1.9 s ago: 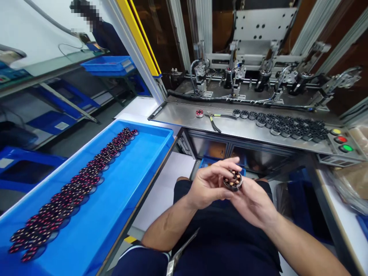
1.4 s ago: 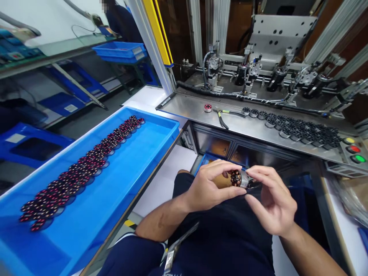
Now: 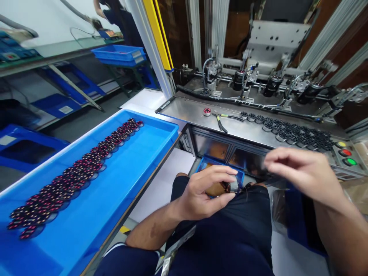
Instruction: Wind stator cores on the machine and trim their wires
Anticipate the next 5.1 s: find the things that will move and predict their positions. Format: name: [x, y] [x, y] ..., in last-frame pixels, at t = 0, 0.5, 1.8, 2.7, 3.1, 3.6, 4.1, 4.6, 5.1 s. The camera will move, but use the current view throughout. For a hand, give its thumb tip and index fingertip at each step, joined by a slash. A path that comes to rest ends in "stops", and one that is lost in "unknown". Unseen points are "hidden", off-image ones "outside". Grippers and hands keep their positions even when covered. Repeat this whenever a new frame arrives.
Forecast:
stator with copper-coloured windings: [232, 186] [203, 174] [224, 176] [224, 179] [225, 180] [228, 185] stops
wire cutters with green and black handles: [221, 118] [221, 118] [238, 200] [238, 202] [239, 202] [240, 201] [239, 201] [240, 203] [248, 197]
left hand: [234, 198]/[238, 183] [206, 186]/[204, 168] [230, 187]/[228, 167] [224, 184]/[227, 175] [227, 186]/[230, 178] [228, 193]/[232, 183] [228, 193]/[232, 184] [229, 195]/[232, 186] [233, 202]/[232, 185]
right hand: [263, 164]/[264, 164] [214, 123]/[222, 110] [234, 219]/[232, 191] [237, 214]/[233, 189] [239, 212]/[234, 190] [238, 212]/[235, 186] [237, 212]/[234, 188] [238, 213]/[234, 189] [246, 210]/[243, 187]

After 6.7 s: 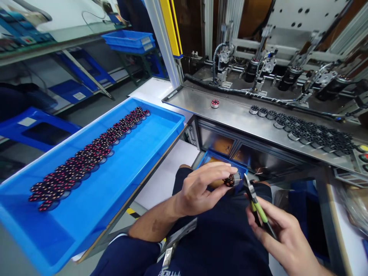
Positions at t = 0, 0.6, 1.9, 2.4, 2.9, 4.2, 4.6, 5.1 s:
stator with copper-coloured windings: [231, 179] [214, 168] [108, 143] hidden hidden hidden hidden hidden
stator with red windings: [215, 103] [215, 103] [215, 103] [215, 103] [213, 99] [237, 168] [239, 177] [239, 170]
wire cutters with green and black handles: [256, 205] [262, 201] [230, 109] stops
left hand: [229, 188]/[233, 176] [205, 172]/[214, 153] [116, 146]/[105, 138] [190, 102]/[189, 98] [229, 98]/[228, 92] [246, 185]/[236, 145] [243, 195]/[242, 154] [243, 187]/[244, 163]
right hand: [253, 221]/[244, 196] [262, 222]/[253, 198] unknown

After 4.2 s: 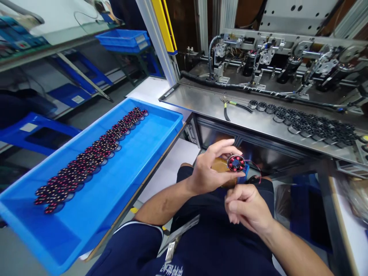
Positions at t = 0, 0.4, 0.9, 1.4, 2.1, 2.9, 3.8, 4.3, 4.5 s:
stator with red windings: [236, 164] [238, 173] [238, 166] [239, 175] [237, 177] [231, 172] [234, 180] stops
left hand: [245, 180]/[234, 141] [242, 190]/[239, 150] [242, 182]/[242, 158] [244, 187]/[247, 166] [244, 186]/[243, 168] [241, 187]/[238, 164] [243, 198]/[242, 172] [243, 192]/[242, 168] [245, 194]/[244, 170]
right hand: [228, 203]/[227, 204] [254, 175]/[250, 186] [240, 183]/[243, 196] [245, 181]/[250, 183] [249, 173]/[246, 180] [243, 185]/[247, 174] [251, 188]/[250, 182] [246, 191]/[244, 193] [245, 192]/[247, 190]

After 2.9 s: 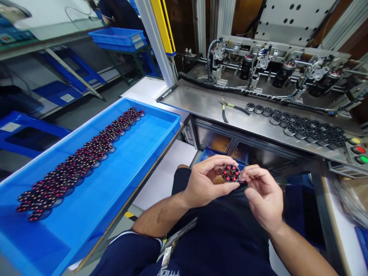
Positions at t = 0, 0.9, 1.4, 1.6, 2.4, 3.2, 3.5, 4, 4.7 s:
stator with red windings: [231, 173] [234, 181] [234, 180] [235, 180] [244, 184] [244, 176] [245, 174] [249, 184] [249, 186]
left hand: [241, 188]/[238, 166] [244, 200]/[243, 174] [243, 193]/[243, 170] [245, 195]/[245, 171] [256, 209]/[252, 175] [236, 188]/[242, 171] [236, 186]/[243, 171] [248, 200]/[248, 180] [254, 205]/[250, 176]
right hand: [244, 186]/[247, 175] [251, 189]/[250, 184] [246, 192]/[246, 194] [246, 194]/[248, 192] [251, 194]/[254, 193] [255, 181]/[254, 184] [259, 179]/[257, 184] [259, 187]/[260, 189] [251, 180]/[249, 188]

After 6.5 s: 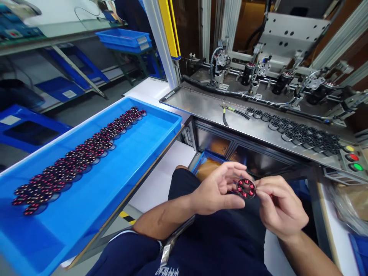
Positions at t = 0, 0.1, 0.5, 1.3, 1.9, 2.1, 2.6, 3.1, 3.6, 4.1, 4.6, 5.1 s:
stator with red windings: [246, 189] [250, 189] [251, 187] [256, 183] [252, 174] [253, 185] [251, 178] [251, 173] [244, 172] [246, 181] [251, 180] [246, 180]
left hand: [245, 209]/[248, 174] [248, 192]/[251, 188] [251, 192]/[249, 184] [252, 186]/[256, 185] [251, 190]/[254, 169] [240, 174]/[248, 160] [257, 205]/[242, 169] [254, 192]/[249, 171] [245, 189]/[245, 161] [242, 192]/[259, 176] [243, 200]/[241, 152] [246, 196]/[249, 169]
right hand: [255, 192]/[255, 192] [258, 194]/[259, 191] [260, 202]/[275, 178] [273, 190]/[269, 189] [272, 181]/[272, 184] [272, 181]/[272, 188] [272, 177]/[272, 183] [271, 179]/[269, 186] [271, 180]/[250, 180] [259, 178]/[246, 175] [252, 191]/[253, 187] [249, 195]/[255, 188]

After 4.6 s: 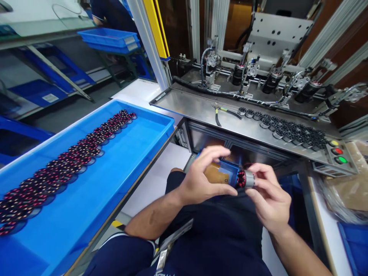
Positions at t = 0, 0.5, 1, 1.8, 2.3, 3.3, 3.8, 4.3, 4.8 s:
stator with red windings: [245, 179] [240, 179] [237, 180] [222, 183] [191, 179] [163, 159] [171, 161] [210, 163] [207, 171]
wire cutters with green and black handles: [220, 110] [220, 110] [220, 110] [220, 110] [220, 110] [220, 110] [238, 143] [237, 200] [227, 193]
left hand: [238, 199]/[234, 151] [240, 195]/[242, 168] [243, 194]/[245, 173] [223, 187]/[230, 178] [194, 184]/[198, 172] [162, 162]/[169, 151] [173, 163]/[176, 154] [216, 172]/[212, 156] [213, 181]/[210, 163]
right hand: [246, 190]/[247, 186] [243, 194]/[249, 186] [255, 186]/[256, 191] [232, 207]/[241, 195] [196, 190]/[195, 183] [214, 115]/[220, 106] [240, 145]/[229, 142] [238, 221]/[232, 197] [227, 208]/[221, 185]

